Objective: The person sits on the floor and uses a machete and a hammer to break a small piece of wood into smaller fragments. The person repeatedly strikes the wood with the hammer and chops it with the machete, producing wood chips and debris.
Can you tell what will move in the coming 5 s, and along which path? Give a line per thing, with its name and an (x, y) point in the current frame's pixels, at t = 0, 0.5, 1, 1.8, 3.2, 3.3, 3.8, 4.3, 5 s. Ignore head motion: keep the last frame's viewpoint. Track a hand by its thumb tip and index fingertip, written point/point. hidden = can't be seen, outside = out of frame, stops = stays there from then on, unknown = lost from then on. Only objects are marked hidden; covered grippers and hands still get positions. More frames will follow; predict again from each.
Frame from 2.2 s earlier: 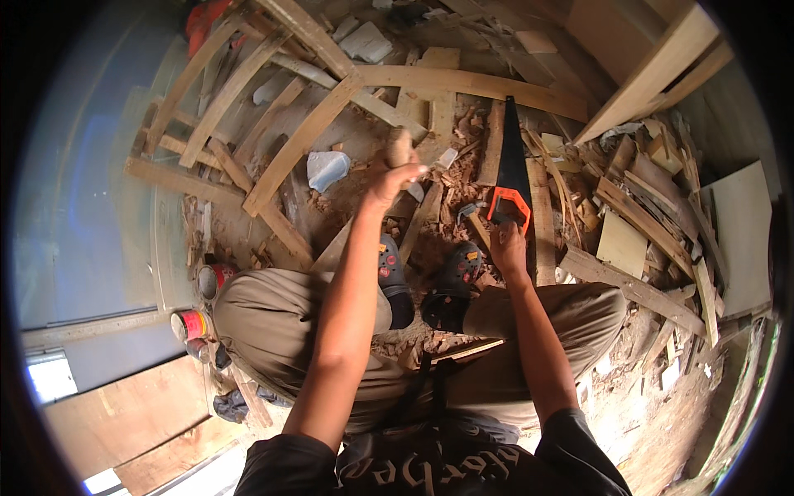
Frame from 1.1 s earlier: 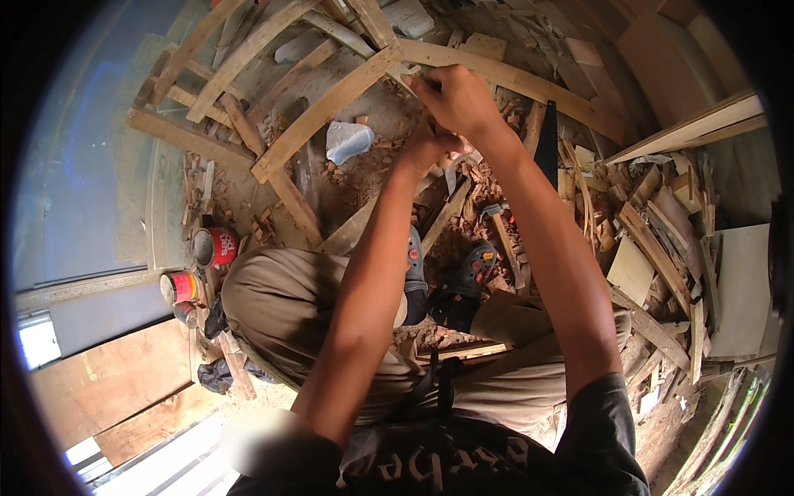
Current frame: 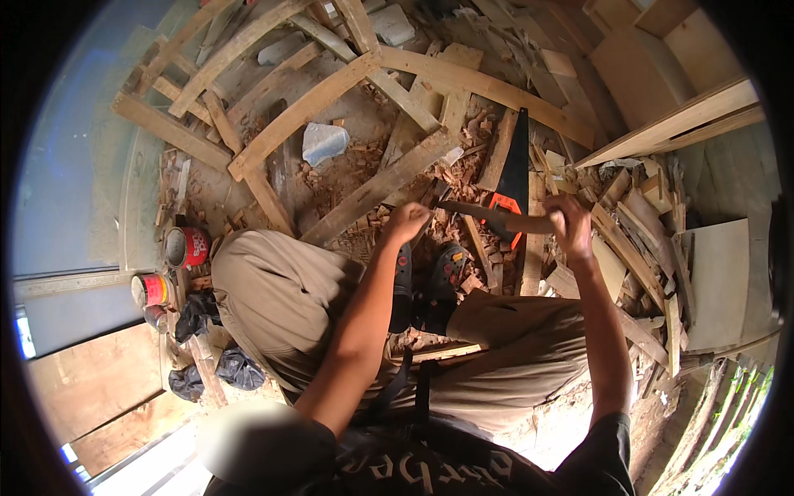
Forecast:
machete with wooden handle: (494, 216) (486, 232) (486, 233) (488, 242) (594, 270) (597, 279) (581, 121) (584, 90) (545, 154)
dark weathered piece of wood: (424, 208) (417, 218) (418, 221) (373, 263) (444, 253) (456, 238) (489, 173) (489, 197) (411, 167)
left hand: (432, 216)/(423, 209) (419, 241)/(402, 214) (420, 243)/(403, 215) (423, 245)/(390, 218) (501, 238)/(475, 193) (497, 226)/(466, 188) (481, 196)/(447, 162) (492, 212)/(467, 171) (417, 159)/(408, 130)
right hand: (540, 214)/(548, 203) (519, 269)/(525, 247) (515, 267)/(529, 249) (509, 268)/(523, 258) (614, 321)/(626, 318) (615, 325)/(620, 327) (513, 191)/(532, 186) (516, 187)/(544, 184) (522, 237)/(527, 243)

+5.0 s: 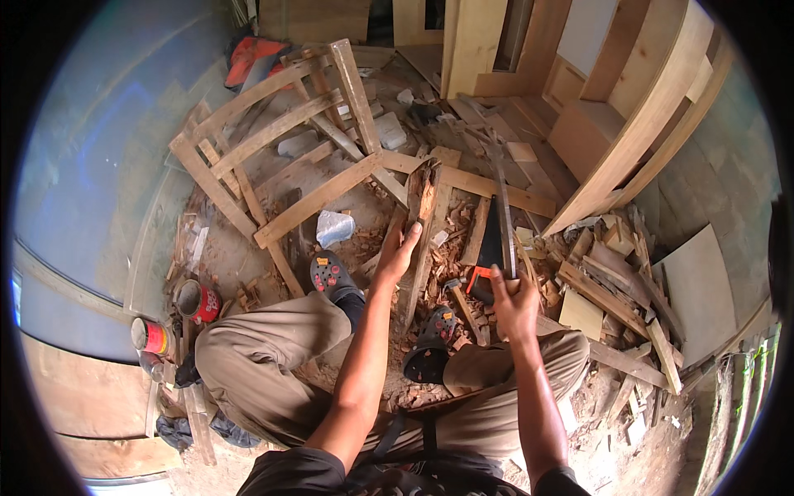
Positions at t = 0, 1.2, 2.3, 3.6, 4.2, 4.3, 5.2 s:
machete with wooden handle: (504, 211) (462, 152) (487, 161) (441, 189) (459, 227) (448, 228) (438, 241)
dark weathered piece of wood: (416, 223) (469, 239) (406, 218) (429, 232) (436, 304) stops
left hand: (418, 224)/(410, 208) (477, 255)/(460, 230) (423, 224)/(406, 203) (425, 247)/(415, 233) outside outside (354, 161)/(374, 116)
right hand: (495, 270)/(501, 278) (484, 230)/(509, 217) (475, 231)/(489, 225) (433, 260)/(449, 260) (457, 316)/(470, 305) (457, 319)/(469, 309) (448, 331)/(458, 320)

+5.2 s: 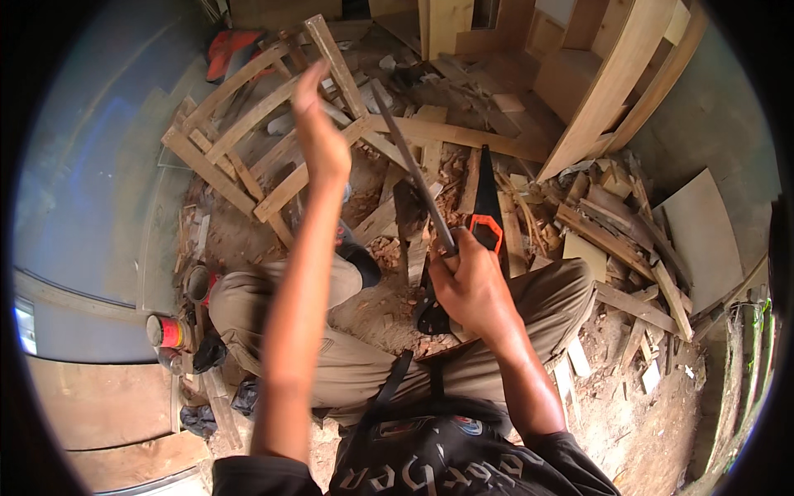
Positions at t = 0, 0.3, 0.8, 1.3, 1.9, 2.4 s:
machete with wooden handle: (418, 176) (418, 162) (434, 170) (426, 187) (420, 170) (406, 167)
dark weathered piece of wood: (411, 221) (418, 214) (423, 220) (417, 232) (406, 216) (396, 211)
left hand: (329, 111)/(346, 74) (384, 200)/(413, 195) (381, 209)/(409, 211) (383, 216)/(407, 226) (411, 220)/(388, 180) (408, 240)/(381, 199)
right hand: (439, 260)/(448, 251) (448, 252)/(450, 241) (457, 248)/(465, 237) (449, 267)/(456, 266) (430, 248)/(445, 264) (422, 254)/(434, 255)

